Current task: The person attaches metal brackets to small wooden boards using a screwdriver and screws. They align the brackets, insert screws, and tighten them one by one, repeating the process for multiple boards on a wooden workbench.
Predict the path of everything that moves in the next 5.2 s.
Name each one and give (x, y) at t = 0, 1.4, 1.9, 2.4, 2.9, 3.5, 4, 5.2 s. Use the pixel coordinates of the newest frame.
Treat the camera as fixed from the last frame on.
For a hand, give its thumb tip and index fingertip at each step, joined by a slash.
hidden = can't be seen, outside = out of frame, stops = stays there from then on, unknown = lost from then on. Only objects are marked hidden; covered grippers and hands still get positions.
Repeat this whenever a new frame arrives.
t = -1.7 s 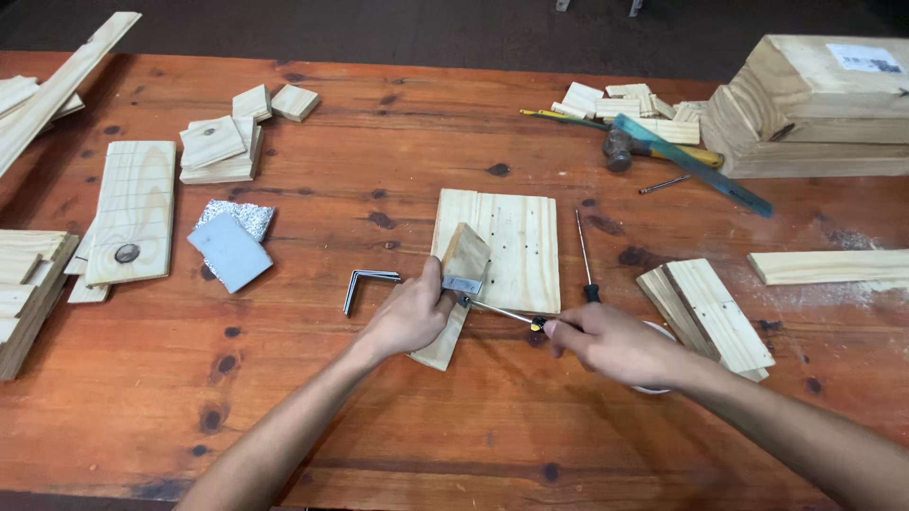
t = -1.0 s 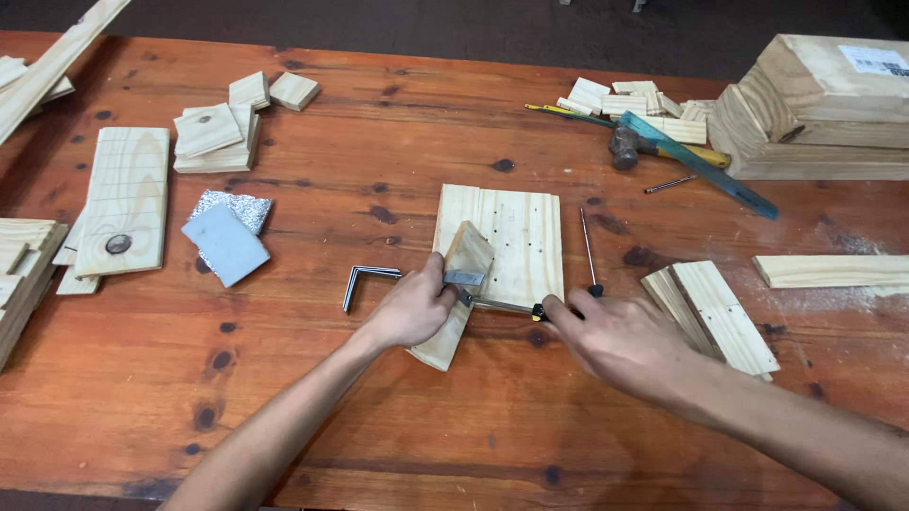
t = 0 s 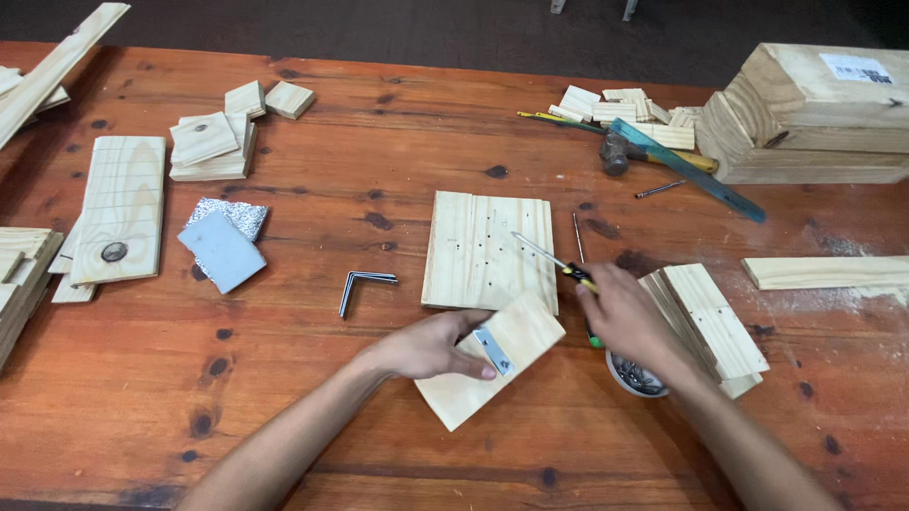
black and yellow screwdriver: (571, 270) (545, 270) (545, 270) (545, 270) (545, 270) (545, 270) (545, 267) (538, 305)
small wooden board with bracket: (491, 361) (529, 357) (523, 357) stops
metal L bracket: (493, 351) (510, 348) (513, 334) (513, 334) (513, 334) (513, 334) (513, 334) (505, 353)
left hand: (505, 382)/(514, 334) (487, 351)/(472, 329) (595, 389)/(587, 381) (592, 356)/(583, 356) (598, 373)/(599, 358) (502, 358)/(498, 350) (492, 350)/(491, 341) (498, 340)/(499, 336)
right hand: (578, 297)/(575, 276) (572, 346)/(572, 314) (652, 379)/(649, 359) (620, 359)/(621, 350) (625, 352)/(622, 347) (569, 332)/(566, 318) (556, 298)/(563, 278) (539, 301)/(545, 280)

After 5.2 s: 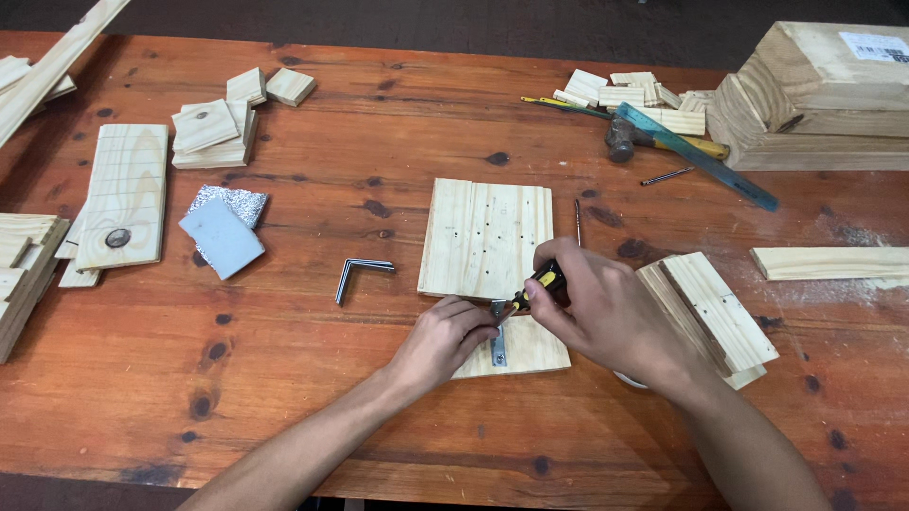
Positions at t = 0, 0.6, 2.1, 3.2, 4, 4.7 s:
left hand: (494, 328)/(495, 324) (491, 330)/(494, 324) (499, 295)/(519, 292) (504, 303)/(511, 297) (512, 313)/(499, 294) (515, 308)/(504, 286)
right hand: (532, 289)/(538, 267) (545, 282)/(547, 261) (534, 302)/(522, 281) (526, 308)/(528, 295) (493, 297)/(550, 285) (494, 278)/(544, 269)

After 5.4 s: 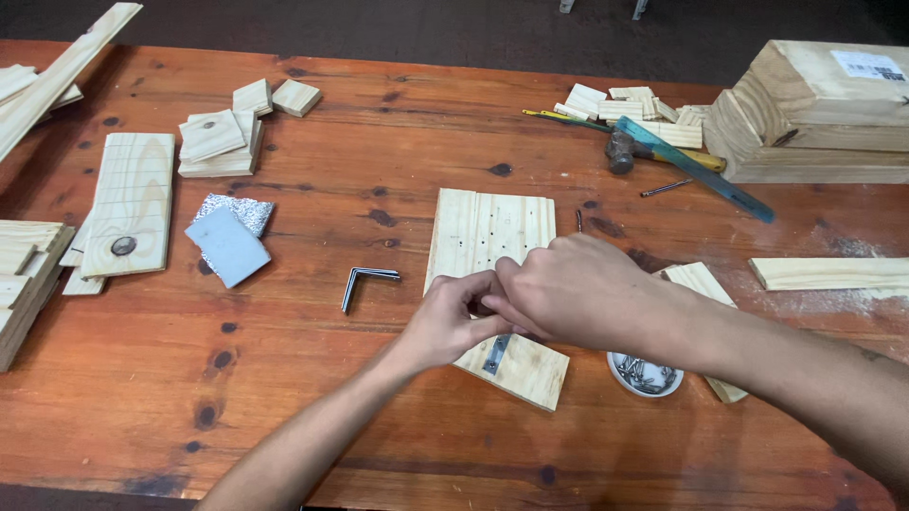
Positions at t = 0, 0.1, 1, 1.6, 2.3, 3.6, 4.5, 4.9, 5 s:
left hand: (519, 322)/(501, 316) (512, 316)/(502, 312) (505, 324)/(502, 324) (502, 313)/(498, 308) (514, 311)/(502, 314) (511, 318)/(496, 298) (521, 314)/(499, 304) (504, 308)/(500, 309) (501, 307)/(500, 309)
right hand: (499, 311)/(525, 290) (499, 311)/(520, 286) (500, 324)/(515, 302) (531, 318)/(522, 292) (505, 321)/(517, 284) (484, 285)/(539, 283) (498, 300)/(552, 287) (530, 300)/(533, 281) (523, 299)/(533, 281)

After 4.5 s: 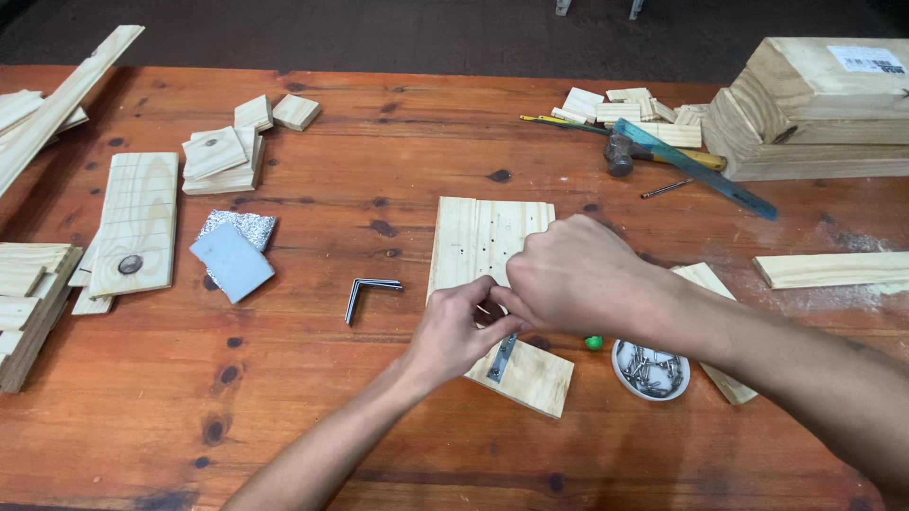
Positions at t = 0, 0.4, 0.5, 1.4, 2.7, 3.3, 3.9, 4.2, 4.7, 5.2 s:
black and yellow screwdriver: (504, 301) (504, 307) (504, 301) (591, 301) (533, 305) (513, 316) stops
small wooden board with bracket: (518, 373) (518, 373) (518, 373) (509, 369) (499, 227) (497, 219) stops
metal L bracket: (501, 358) (501, 358) (501, 358) (503, 352) (496, 219) (497, 200) stops
small wooden board with drilled holes: (702, 281) (702, 281) (702, 281) (702, 281) (702, 281) (702, 281) (756, 317) (751, 317) (610, 350) (488, 369)
left hand: (522, 320)/(500, 310) (505, 315)/(500, 315) (502, 313)/(501, 316) (466, 344)/(471, 334) (493, 263)/(484, 217) (539, 266)/(538, 255) (675, 328)/(671, 319) (671, 330)/(669, 324) (579, 373)/(586, 302) (479, 407)/(472, 334)
right hand: (498, 307)/(551, 293) (529, 306)/(531, 287) (523, 306)/(531, 288) (632, 289)/(655, 299) (554, 332)/(555, 303) (581, 341)/(589, 309) (716, 359)/(771, 323) (714, 354)/(771, 320) (606, 390)/(636, 352) (511, 405)/(520, 365)

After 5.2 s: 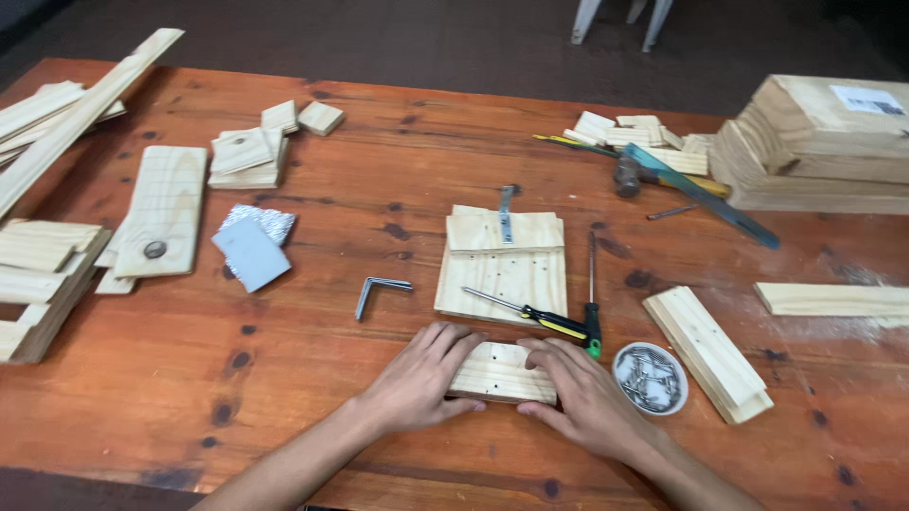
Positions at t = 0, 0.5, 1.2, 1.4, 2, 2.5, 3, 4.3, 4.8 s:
metal L bracket: (374, 284) (374, 284) (395, 282) (397, 283) (429, 300) (502, 362) (494, 364) (496, 345) (496, 345)
left hand: (485, 408)/(483, 336) (484, 406)/(481, 343) (373, 283)/(386, 276) (366, 288)/(385, 277) (410, 300)/(420, 290) (488, 376)/(488, 339) (490, 387)/(491, 341) (590, 401)/(583, 390) (569, 394)/(563, 389)
right hand: (517, 407)/(528, 369) (513, 405)/(521, 370) (421, 302)/(421, 284) (418, 300)/(420, 285) (447, 273)/(449, 269) (506, 331)/(502, 324) (505, 338)/(498, 329) (666, 391)/(664, 380) (644, 381)/(629, 367)

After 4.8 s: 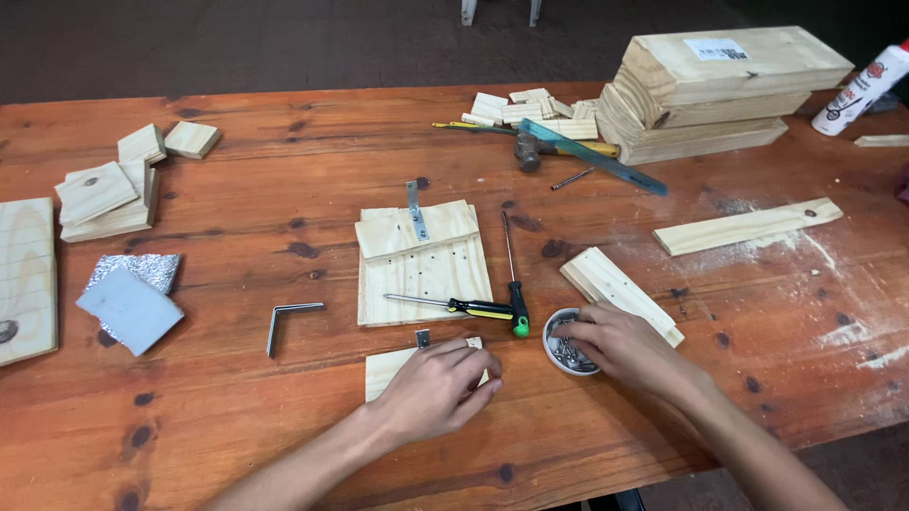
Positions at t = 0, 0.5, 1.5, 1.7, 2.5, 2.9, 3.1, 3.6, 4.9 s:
black and yellow screwdriver: (459, 305) (459, 305) (453, 306) (458, 300) (447, 345) (446, 340) (445, 340) (426, 354) (412, 349)
left hand: (497, 380)/(491, 376) (489, 380)/(484, 374) (427, 381)/(433, 375) (427, 385)/(431, 380) (426, 388)/(435, 381) (428, 391)/(428, 382) (428, 391)/(428, 383) (427, 388)/(429, 382) (434, 360)/(430, 363)
right hand: (569, 344)/(554, 334) (570, 346)/(574, 336) (473, 323)/(467, 299) (478, 315)/(476, 290) (444, 348)/(451, 324) (451, 336)/(444, 317) (449, 337)/(443, 318) (446, 360)/(431, 350) (436, 356)/(423, 352)

